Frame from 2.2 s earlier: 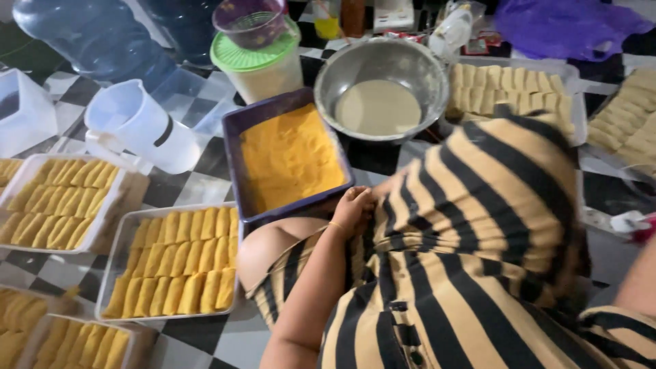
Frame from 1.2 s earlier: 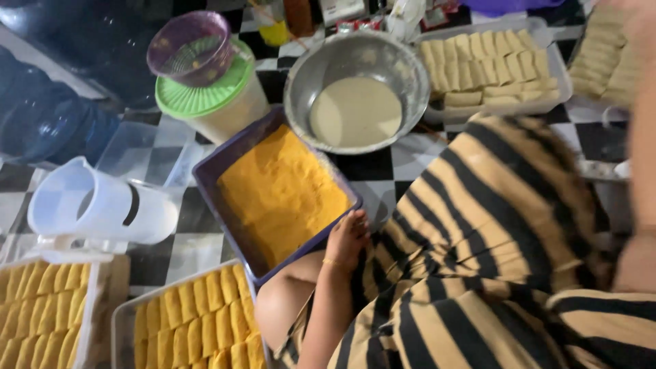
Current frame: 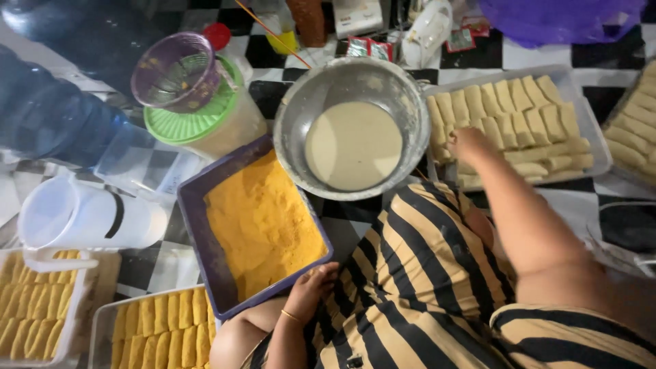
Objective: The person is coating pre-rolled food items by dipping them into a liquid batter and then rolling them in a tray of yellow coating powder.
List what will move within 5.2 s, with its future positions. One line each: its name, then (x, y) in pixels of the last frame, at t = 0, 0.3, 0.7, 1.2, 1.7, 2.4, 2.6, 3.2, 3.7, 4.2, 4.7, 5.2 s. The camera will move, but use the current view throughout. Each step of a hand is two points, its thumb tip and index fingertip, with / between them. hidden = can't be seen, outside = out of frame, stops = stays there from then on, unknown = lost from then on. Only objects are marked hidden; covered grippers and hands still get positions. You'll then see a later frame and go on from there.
rolled pastry: hidden (457, 139) (431, 103) (350, 149) (344, 139) (284, 228) (283, 227) (281, 222) (288, 231) (286, 235) (252, 195) (249, 185)
rolled pastry: hidden hidden hidden hidden hidden hidden hidden (442, 136) (422, 91) (347, 150) (350, 137) (298, 170)
left hand: (323, 268)/(336, 267) (323, 269)/(336, 267) (268, 211)/(266, 206) (284, 218)/(274, 210) (287, 221)/(275, 207) (261, 214)/(270, 220) (292, 236)/(279, 224) (275, 209)/(270, 211) (299, 230)/(281, 226) (297, 227)/(281, 225) (241, 204)/(244, 199) (285, 228)/(275, 230)
right hand: (456, 147)/(458, 143) (443, 134)/(447, 134) (423, 106)/(429, 101) (344, 150)/(342, 142) (322, 141)/(322, 138) (278, 194)/(275, 195) (348, 116)/(345, 114) (442, 132)/(448, 128) (418, 105)/(429, 87) (352, 158)/(348, 153) (345, 125)/(340, 134) (290, 174)/(289, 169)

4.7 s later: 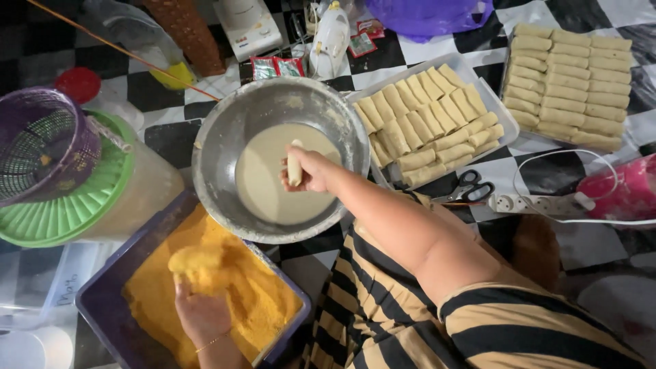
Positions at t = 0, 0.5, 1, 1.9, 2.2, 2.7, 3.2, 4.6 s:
rolled pastry: (195, 259) (178, 246) stops
rolled pastry: (295, 164) (253, 221) (252, 282) (233, 292) (229, 281) (183, 249) stops
rolled pastry: hidden hidden hidden (386, 120) (293, 170) (283, 189) (239, 209) (243, 290)
left hand: (190, 282)/(192, 274) (250, 284)/(237, 290) (259, 288)/(250, 278) (254, 297)/(237, 297) (243, 294)/(229, 279) (240, 280)/(220, 276) (255, 309)/(246, 307) (258, 295)/(245, 272)
right hand: (289, 153)/(285, 163) (249, 230)/(243, 223) (292, 149)/(286, 145) (390, 105)/(388, 103) (306, 166)/(304, 152) (282, 177)/(285, 168) (255, 217)/(245, 186) (333, 99)/(346, 86)

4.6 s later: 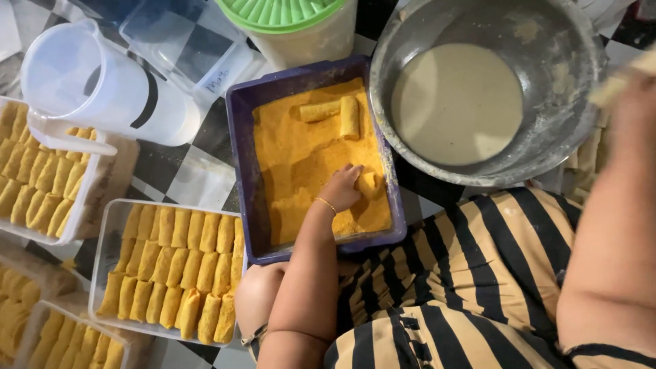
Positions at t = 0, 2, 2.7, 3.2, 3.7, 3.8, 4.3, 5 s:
rolled pastry: (369, 184) (316, 120) stops
rolled pastry: (621, 82) (359, 182) (354, 162) (271, 117) stops
rolled pastry: hidden hidden (620, 96) (460, 113) (468, 96) (462, 99) (372, 165) (352, 175)
left hand: (363, 196)/(363, 170) (345, 157)/(335, 158) (361, 164)/(349, 163) (314, 142)/(297, 139) (355, 177)/(340, 158) (355, 182)/(330, 166) (344, 160)/(339, 174) (333, 158)/(311, 158)
right hand: (594, 57)/(634, 49) (586, 182)/(583, 166) (603, 69)/(601, 71) (461, 122)/(468, 109) (470, 76)/(454, 84) (454, 96)/(454, 94) (380, 170)/(369, 151) (628, 157)/(643, 162)

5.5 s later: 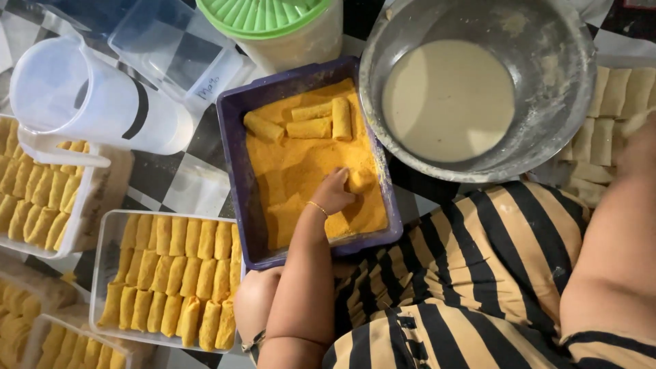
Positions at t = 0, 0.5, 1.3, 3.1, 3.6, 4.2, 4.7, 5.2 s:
rolled pastry: (355, 182) (332, 174) (283, 155) stops
rolled pastry: (636, 123) (451, 107) (453, 105) (357, 188) (339, 169) (294, 137) stops
rolled pastry: hidden hidden hidden hidden (453, 111) (472, 92) (380, 156) (333, 164)
left hand: (359, 200)/(351, 177) (343, 181)/(331, 169) (362, 193)/(334, 178) (365, 199)/(351, 183) (353, 173)/(342, 163) (362, 177)/(353, 158) (344, 179)/(348, 181) (347, 172)/(337, 164)
right hand: (624, 126)/(629, 118) (457, 117)/(461, 102) (445, 79)/(439, 98) (596, 72)/(613, 68) (456, 119)/(459, 105) (465, 80)/(464, 81) (396, 156)/(381, 143) (591, 64)/(599, 49)

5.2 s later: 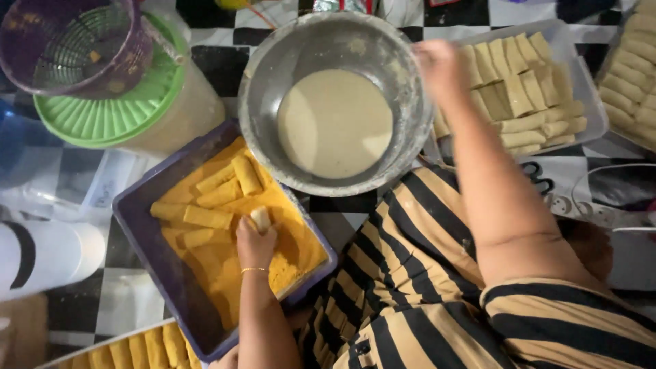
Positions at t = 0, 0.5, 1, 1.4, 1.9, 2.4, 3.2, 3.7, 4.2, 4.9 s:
rolled pastry: (260, 219) (276, 220) (289, 222) (211, 197) (188, 168) stops
rolled pastry: hidden hidden hidden (346, 115) (341, 112) (337, 119) (268, 212) (279, 204) (280, 222) (214, 171)
rolled pastry: hidden hidden hidden hidden hidden hidden hidden hidden (471, 63) (341, 124)
left hand: (270, 227)/(258, 223) (253, 211)/(255, 204) (288, 227)/(281, 221) (213, 210)/(183, 212) (274, 210)/(267, 203) (287, 228)/(258, 226) (270, 216)/(263, 217) (267, 217)/(261, 210) (287, 220)/(280, 222) (280, 212)/(272, 204)

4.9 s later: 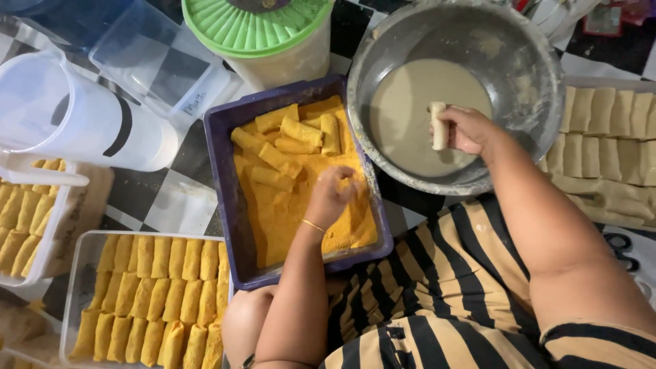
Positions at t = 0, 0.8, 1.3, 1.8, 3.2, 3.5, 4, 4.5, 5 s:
rolled pastry: (439, 125) (340, 197) (334, 192) (350, 196) (332, 105) stops
rolled pastry: hidden hidden hidden (567, 99) (359, 205) (335, 196) (332, 203) (348, 197) (302, 127)
left hand: (354, 186)/(350, 176) (350, 199)/(341, 191) (309, 187)/(298, 192) (347, 208)/(344, 188) (321, 208)/(334, 194) (345, 208)/(333, 189) (315, 178)/(315, 187) (345, 213)/(343, 187) (313, 164)/(299, 152)
right hand: (435, 116)/(435, 112) (414, 138)/(411, 134) (591, 195)/(601, 194) (555, 78)/(549, 76) (367, 196)/(352, 190) (460, 122)/(455, 113) unknown

